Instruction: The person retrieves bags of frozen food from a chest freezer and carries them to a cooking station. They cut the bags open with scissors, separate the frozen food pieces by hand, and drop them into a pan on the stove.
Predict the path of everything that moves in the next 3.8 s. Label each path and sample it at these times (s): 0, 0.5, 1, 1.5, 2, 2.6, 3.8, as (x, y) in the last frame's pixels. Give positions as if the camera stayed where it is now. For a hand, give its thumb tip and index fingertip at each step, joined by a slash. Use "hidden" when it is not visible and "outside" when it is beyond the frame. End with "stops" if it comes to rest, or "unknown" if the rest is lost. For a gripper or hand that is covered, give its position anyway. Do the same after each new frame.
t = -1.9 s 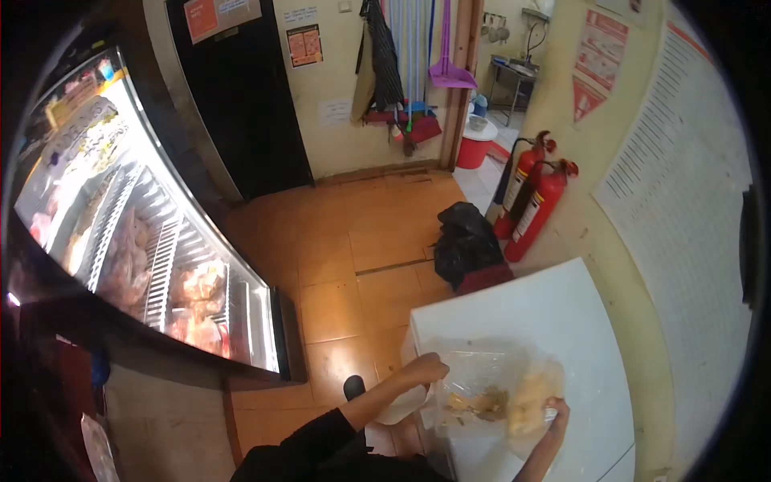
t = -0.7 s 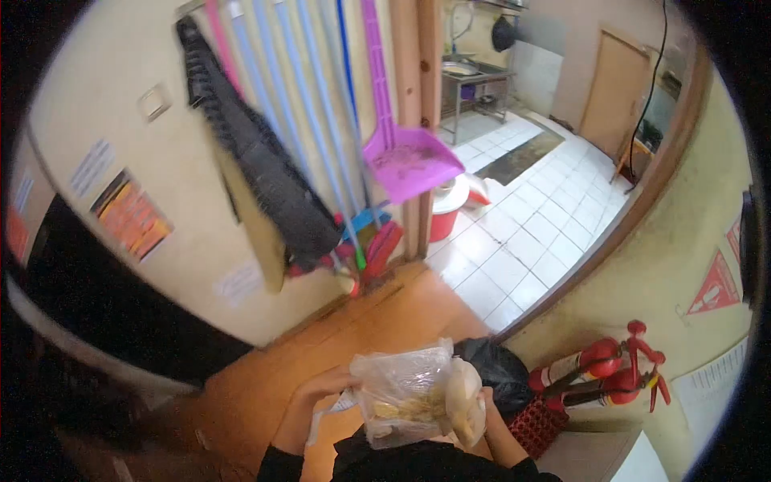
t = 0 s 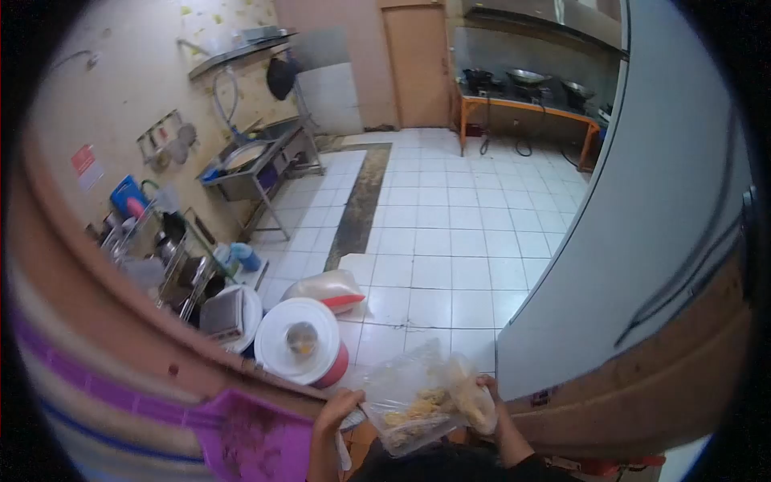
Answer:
clear plastic food container with plastic wrap: (411, 400) (430, 255) (490, 172) (515, 135) (552, 124) (564, 105) (555, 106)
plastic bag of frozen nuggets: (470, 395) (471, 267) (518, 183) (536, 144) (569, 131) (580, 104) (573, 114)
white paper receipt: (347, 436) (386, 260) (456, 174) (491, 134) (532, 123) (549, 106) (556, 106)
handful of yellow frozen nuggets: (407, 413) (423, 266) (487, 178) (512, 139) (549, 127) (564, 107) (557, 108)
black stove knob: hidden hidden hidden hidden hidden (586, 83) (604, 115)
left hand: (362, 396)/(362, 406) (402, 233)/(397, 244) (473, 158)/(466, 163) (504, 123)/(500, 127) (543, 115)/(540, 118) (554, 98)/(555, 101) (559, 102)/(558, 102)
right hand: (484, 385)/(461, 389) (477, 254)/(459, 257) (524, 176)/(513, 178) (541, 139)/(534, 141) (574, 129)/(570, 129) (583, 102)/(579, 103) (604, 121)/(604, 123)

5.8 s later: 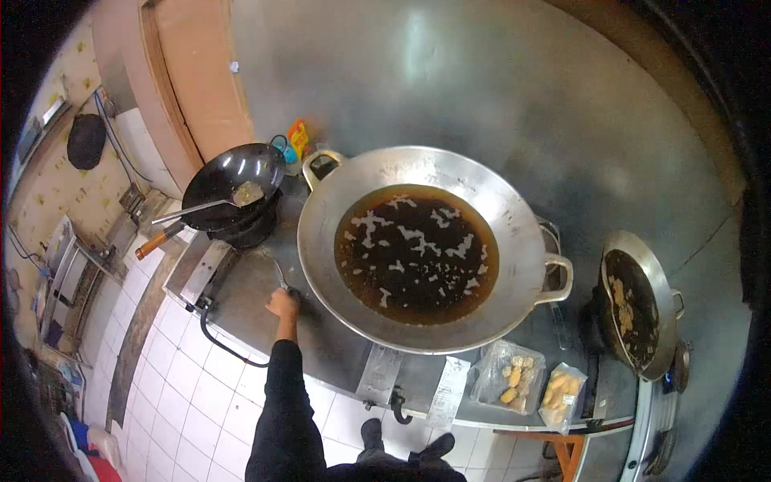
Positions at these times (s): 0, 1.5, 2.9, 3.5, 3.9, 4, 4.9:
plastic bag of frozen nuggets: (561, 395) (546, 391) (560, 399) (557, 400) (559, 402) (562, 403) (554, 399)
black-handled scissors: (283, 283) outside (554, 463) (560, 444) (558, 431) (558, 425) (559, 388)
left hand: (295, 294)/(284, 299) (559, 367)/(550, 366) (547, 418)/(547, 418) (542, 430)/(540, 430) (550, 433)/(550, 433) (554, 436)/(554, 437) (540, 441)/(542, 436)
right hand: (541, 479)/(540, 476) outside (554, 467)/(538, 479) (562, 443)/(548, 456) (561, 425)/(546, 434) (563, 419)/(546, 424) (565, 391)/(549, 396)

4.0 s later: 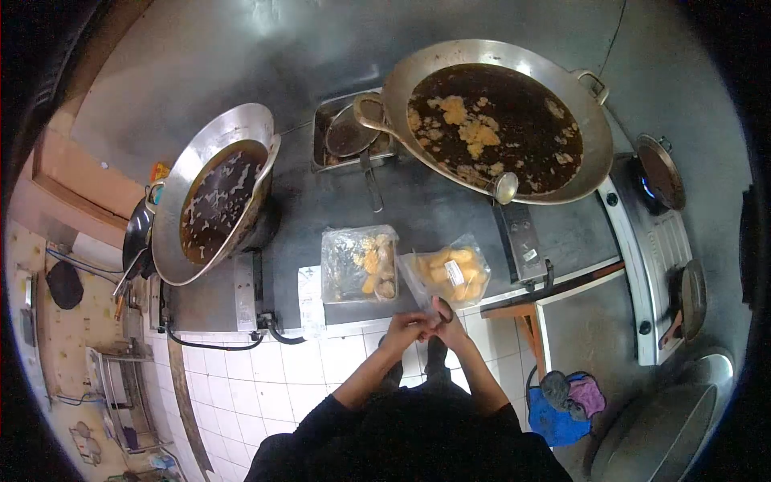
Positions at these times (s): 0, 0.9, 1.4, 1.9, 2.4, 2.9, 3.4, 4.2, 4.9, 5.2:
black-handled scissors: (437, 306) (420, 258) (487, 266) stops
clear plastic strip: hidden (419, 289) (412, 300) (243, 312) (224, 301) (282, 289) stops
clump of pale frozen dumplings: (382, 251) (382, 251) (382, 251) (382, 251) (382, 251) (382, 251) (382, 251) (377, 258) (372, 265) (373, 267)
left hand: (429, 322)/(432, 324) (431, 330)/(430, 324) (411, 339)/(409, 334) (251, 350)/(262, 347) (221, 327)/(228, 327) (282, 313)/(279, 323) (370, 290)/(338, 272) (362, 294)/(329, 278) (361, 290)/(327, 277) (351, 284)/(342, 272)
right hand: (438, 297)/(425, 308) (427, 259)/(419, 271) (488, 279)/(498, 285) (471, 283)/(481, 272) (367, 308)/(366, 303) (367, 286)/(380, 279) (375, 277)/(368, 268) (361, 259)/(360, 241) (366, 276)/(367, 255) (357, 277)/(363, 261)

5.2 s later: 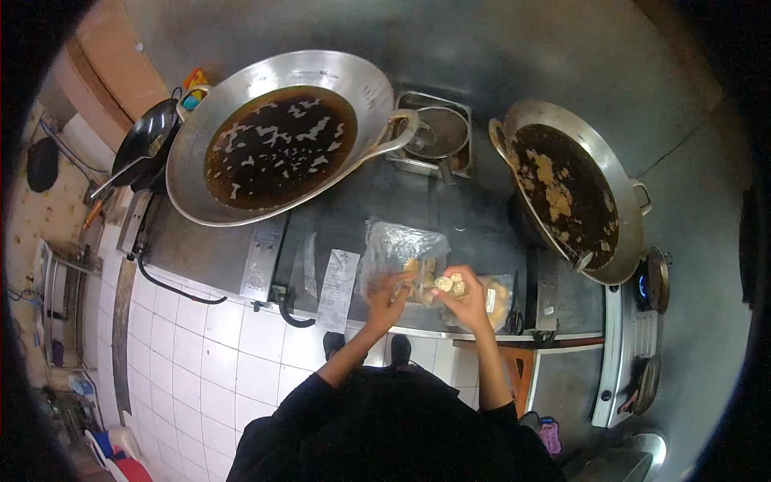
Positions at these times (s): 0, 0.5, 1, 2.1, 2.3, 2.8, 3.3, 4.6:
clump of pale frozen dumplings: (451, 284) (443, 273) (439, 280) (429, 310) (431, 315) (433, 317) (421, 311) (422, 306)
left hand: (414, 291)/(404, 275) (416, 279)/(425, 266) (399, 278)/(417, 266) (427, 322)/(432, 305) (420, 319)/(429, 303) (418, 315)/(426, 301) (414, 286)/(437, 281) (418, 283)/(442, 269)
right hand: (436, 289)/(448, 276) (454, 280)/(449, 265) (472, 269)/(447, 263) (448, 301)/(433, 292) (451, 303)/(435, 294) (467, 311)/(445, 293) (459, 309)/(431, 289) (443, 316)/(451, 301)

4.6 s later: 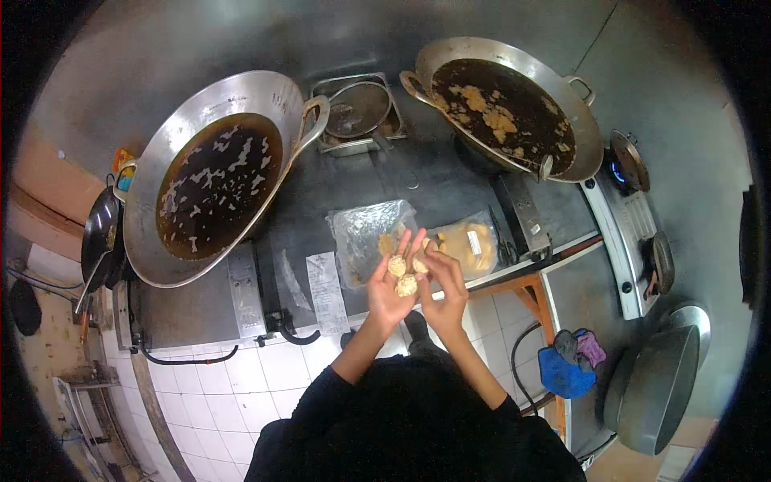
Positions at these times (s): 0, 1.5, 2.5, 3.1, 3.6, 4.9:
clump of pale frozen dumplings: (405, 274) (416, 290) (417, 322) (392, 318) hidden (653, 192)
left hand: (390, 254)/(409, 230) (400, 268)/(418, 263) (410, 301)/(426, 293) (385, 295)/(401, 283) (388, 292)/(399, 281) (549, 253)/(551, 260)
right hand: (427, 275)/(429, 256) (429, 273)/(424, 260) (436, 305)/(435, 304) (395, 304)/(403, 295) (402, 296)/(395, 288) (646, 185)/(648, 196)

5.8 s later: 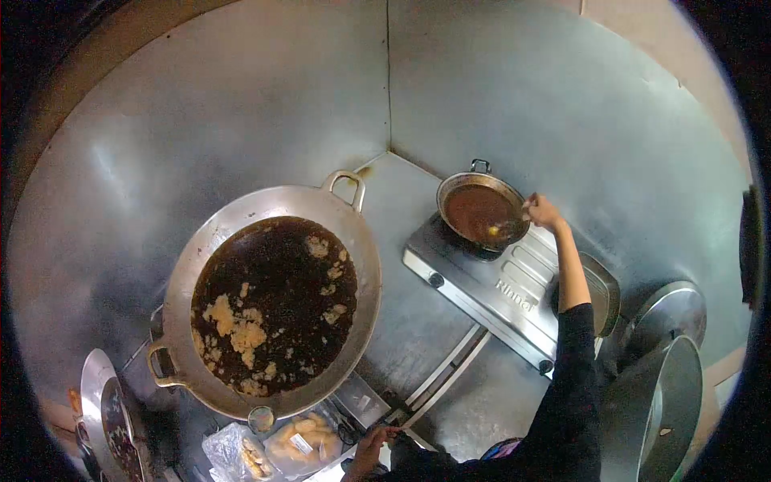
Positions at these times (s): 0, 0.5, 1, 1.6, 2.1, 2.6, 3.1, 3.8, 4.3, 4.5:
handful of yellow frozen nuggets: (249, 462) (249, 462) (249, 462) (249, 462) (249, 462) (249, 462) (249, 462) (257, 461) (246, 467) (263, 452)
left hand: (384, 430)/(395, 429) (382, 431)/(394, 429) (383, 431)/(395, 432) (349, 452)/(359, 447) outside/(275, 479) outside outside outside outside outside/(230, 477)
right hand: (523, 211)/(524, 206) (513, 217)/(520, 212) (512, 218)/(513, 209) (489, 260)/(486, 256) (295, 474)/(290, 472) (258, 464)/(255, 458) (249, 468)/(237, 462) (262, 462)/(253, 459) (247, 469)/(238, 456) (262, 458)/(262, 446)

